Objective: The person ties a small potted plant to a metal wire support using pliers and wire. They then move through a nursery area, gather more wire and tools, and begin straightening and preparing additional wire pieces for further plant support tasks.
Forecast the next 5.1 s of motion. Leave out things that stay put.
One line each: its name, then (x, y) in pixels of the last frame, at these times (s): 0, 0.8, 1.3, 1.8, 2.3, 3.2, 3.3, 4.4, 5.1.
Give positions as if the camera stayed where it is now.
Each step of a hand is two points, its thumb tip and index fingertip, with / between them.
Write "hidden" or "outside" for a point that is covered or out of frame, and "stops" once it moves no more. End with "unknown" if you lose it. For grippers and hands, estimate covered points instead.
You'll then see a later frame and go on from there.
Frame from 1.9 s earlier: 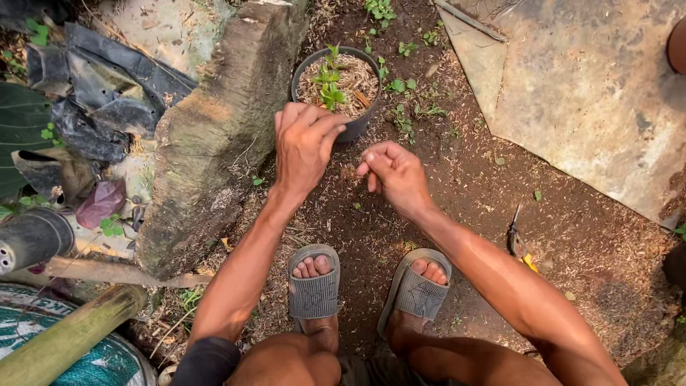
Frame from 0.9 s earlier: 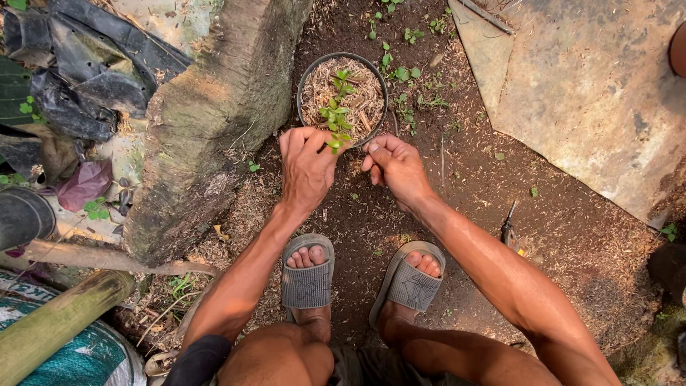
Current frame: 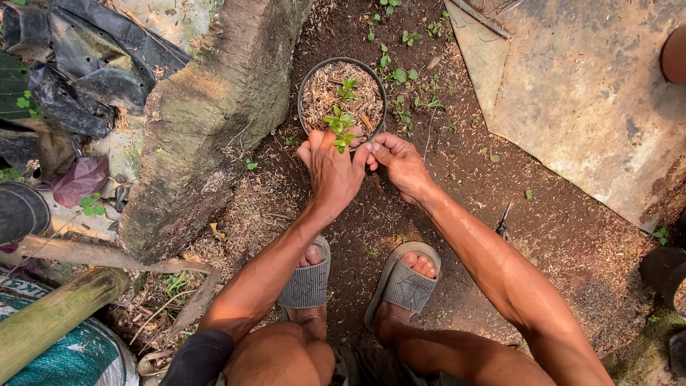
small black pot with green seedling: (342, 102) (343, 105) (349, 108) (346, 96) (347, 94) (343, 97) (344, 98) (345, 103) (365, 108)
thin twisted wire pot hanger: (428, 145) (450, 189) (502, 222) (499, 210) (522, 186) (553, 122) (545, 153) (477, 218) hidden
left hand: (367, 147)/(359, 134) (368, 147)/(365, 140) (373, 154)/(367, 144) (373, 143)/(367, 135) (374, 144)/(376, 135) (376, 132)/(375, 129) (376, 133)/(373, 131) (351, 168)/(355, 160) (353, 148)/(356, 146)
right hand: (371, 144)/(364, 150) (378, 150)/(369, 152) (389, 169)/(395, 179) (374, 166)/(376, 170) (397, 151)/(400, 165) (387, 130)/(382, 127) (384, 135)/(380, 130) (391, 188)/(405, 190) (415, 176)/(414, 177)

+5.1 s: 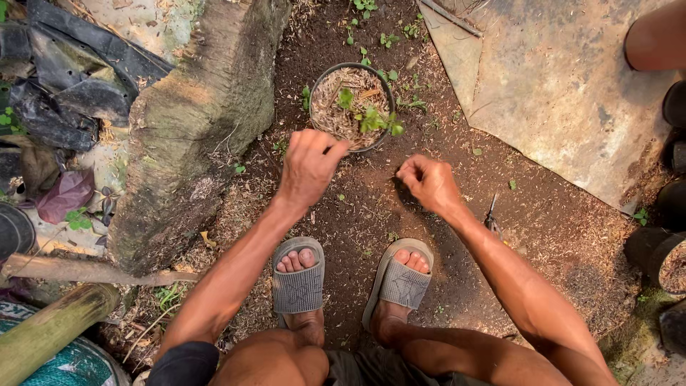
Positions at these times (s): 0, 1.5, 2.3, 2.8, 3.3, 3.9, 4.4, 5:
small black pot with green seedling: (350, 107) (371, 102) (374, 113) (374, 114) (366, 112) (373, 103) (375, 102) (370, 104)
thin twisted wire pot hanger: hidden hidden (480, 67) (494, 64) (481, 64) (474, 57) (482, 63) (476, 60)
left hand: (341, 147)/(344, 145) (377, 149)/(381, 142) (390, 165)/(401, 146) (399, 161)/(396, 141) (398, 148)/(398, 132) (403, 144)/(405, 136) (409, 140)/(401, 142) (406, 138)/(396, 145)
right hand: (404, 172)/(403, 174) (421, 115)/(425, 124) (417, 140)/(423, 148) (414, 140)/(412, 142) (407, 138)/(404, 140) (417, 117)/(417, 122) (421, 129)/(418, 121) (401, 141)/(413, 140)

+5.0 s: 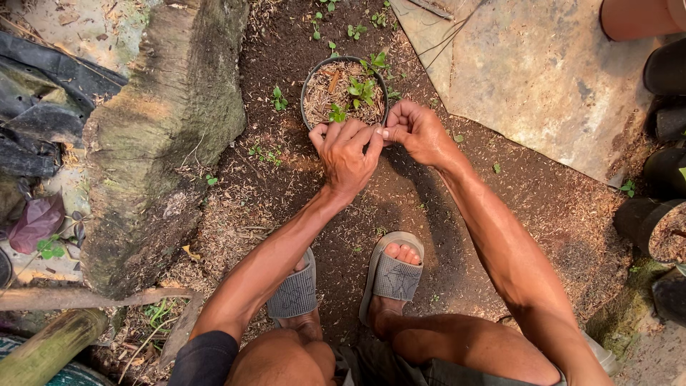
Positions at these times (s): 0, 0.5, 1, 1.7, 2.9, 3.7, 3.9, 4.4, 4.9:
small black pot with green seedling: (344, 96) (344, 96) (343, 104) (343, 104) (343, 104) (343, 104) (345, 104) (366, 100) (376, 92)
thin twisted wire pot hanger: (448, 41) (450, 43) (465, 24) hidden (328, 106) (314, 60) (350, 67) (400, 69) (426, 51)
left hand: (382, 129)/(374, 137) (380, 131)/(375, 128) (335, 37)/(342, 29) (311, 28)/(308, 24) (335, 169)/(337, 163) (330, 169)/(340, 159) (312, 137)/(320, 132) (341, 143)/(355, 132) (335, 116)/(349, 111)
right hand: (380, 131)/(392, 129) (380, 127)/(396, 122) (440, 58)/(442, 59) (395, 105)/(404, 88) (345, 165)/(338, 172) (361, 155)/(358, 158) (354, 151)/(350, 154) (370, 146)/(367, 147) (373, 142)/(368, 141)

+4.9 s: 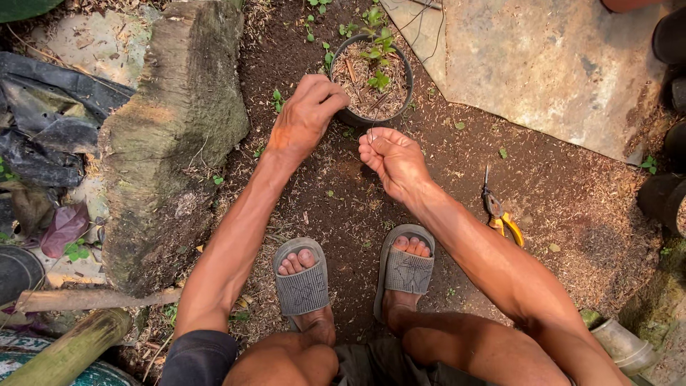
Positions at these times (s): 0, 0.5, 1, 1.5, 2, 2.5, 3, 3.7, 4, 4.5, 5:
thin twisted wire pot hanger: (418, 38) (398, 43) (391, 59) (392, 92) (411, 149) (407, 149) (405, 139) (380, 98) (376, 84) (375, 67) (355, 45)
left hand: (333, 109)/(345, 102) (336, 118)/(347, 112) (338, 123)/(349, 116) (356, 139)/(361, 129) (382, 136)/(376, 119) (384, 132)/(381, 114) (386, 127)/(386, 115) (390, 128)/(392, 118) (391, 129)/(387, 124) (395, 117)/(390, 118) (394, 116)/(386, 121)
right hand: (374, 133)/(369, 133) (377, 127)/(384, 123) (377, 125)/(384, 124) (385, 140)/(380, 143) (387, 136)/(386, 141) (388, 130)/(392, 133) (394, 134)/(387, 135) (404, 111)/(399, 114) (390, 111)/(391, 109) (400, 124)/(406, 114) (393, 129)/(409, 117)

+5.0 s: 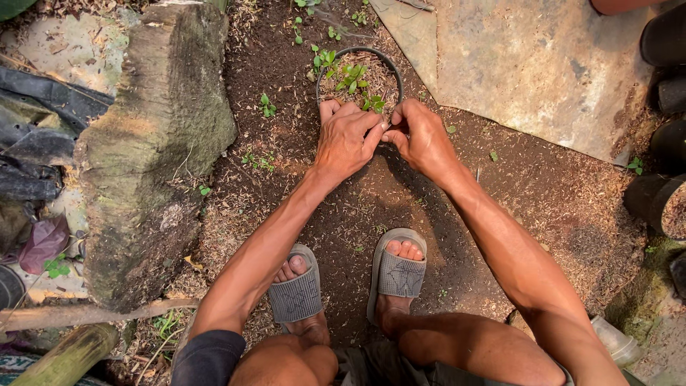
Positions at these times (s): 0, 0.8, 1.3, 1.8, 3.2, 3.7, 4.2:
small black pot with green seedling: (359, 89) (389, 77) (404, 98) (384, 108) (420, 104) (358, 106) (352, 99)
thin twisted wire pot hanger: (343, 54) (295, 31) (368, 43) outside (321, 45) outside outside
left hand: (384, 124)/(375, 129) (359, 140)/(358, 135) (419, 43)/(422, 30) (410, 2)/outside (350, 0)/outside outside outside
right hand: (383, 135)/(399, 124) (387, 135)/(397, 118) (386, 139)/(393, 126) (373, 138)/(382, 130) (438, 81)/(434, 81) (376, 86)/(380, 76) (371, 78)/(375, 66)

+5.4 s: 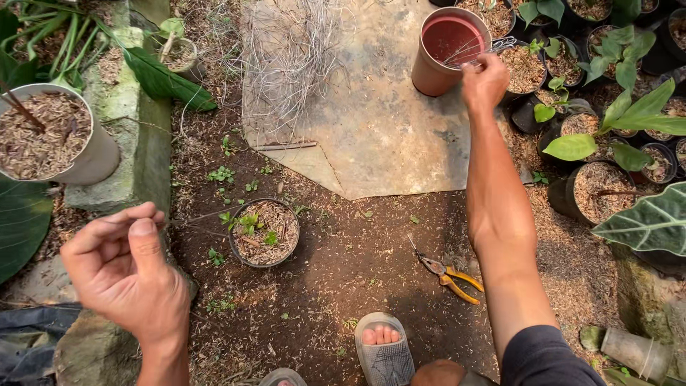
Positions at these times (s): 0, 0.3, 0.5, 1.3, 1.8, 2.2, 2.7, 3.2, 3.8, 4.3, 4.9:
thin twisted wire pot hanger: (177, 223) (168, 225) (165, 224) (160, 224) (156, 226) (157, 227) (176, 219) (186, 181) hidden hidden hidden
metal wire hook: hidden hidden hidden hidden hidden (476, 57) (467, 67) (623, 252) hidden hidden hidden
left hand: (138, 220)/(118, 228) (127, 236)/(106, 243) (131, 236)/(111, 238) (133, 218)/(121, 214) (120, 221)/(119, 211) (119, 227)/(126, 219) (128, 217)/(151, 221) (133, 150)/(195, 165) unknown
right hand: (467, 61)/(473, 56) (483, 21)/(481, 31) outside/(532, 5) (508, 62)/(500, 69) (500, 51)/(495, 58) (481, 58)/(478, 60) (525, 75)/(520, 74) outside unknown

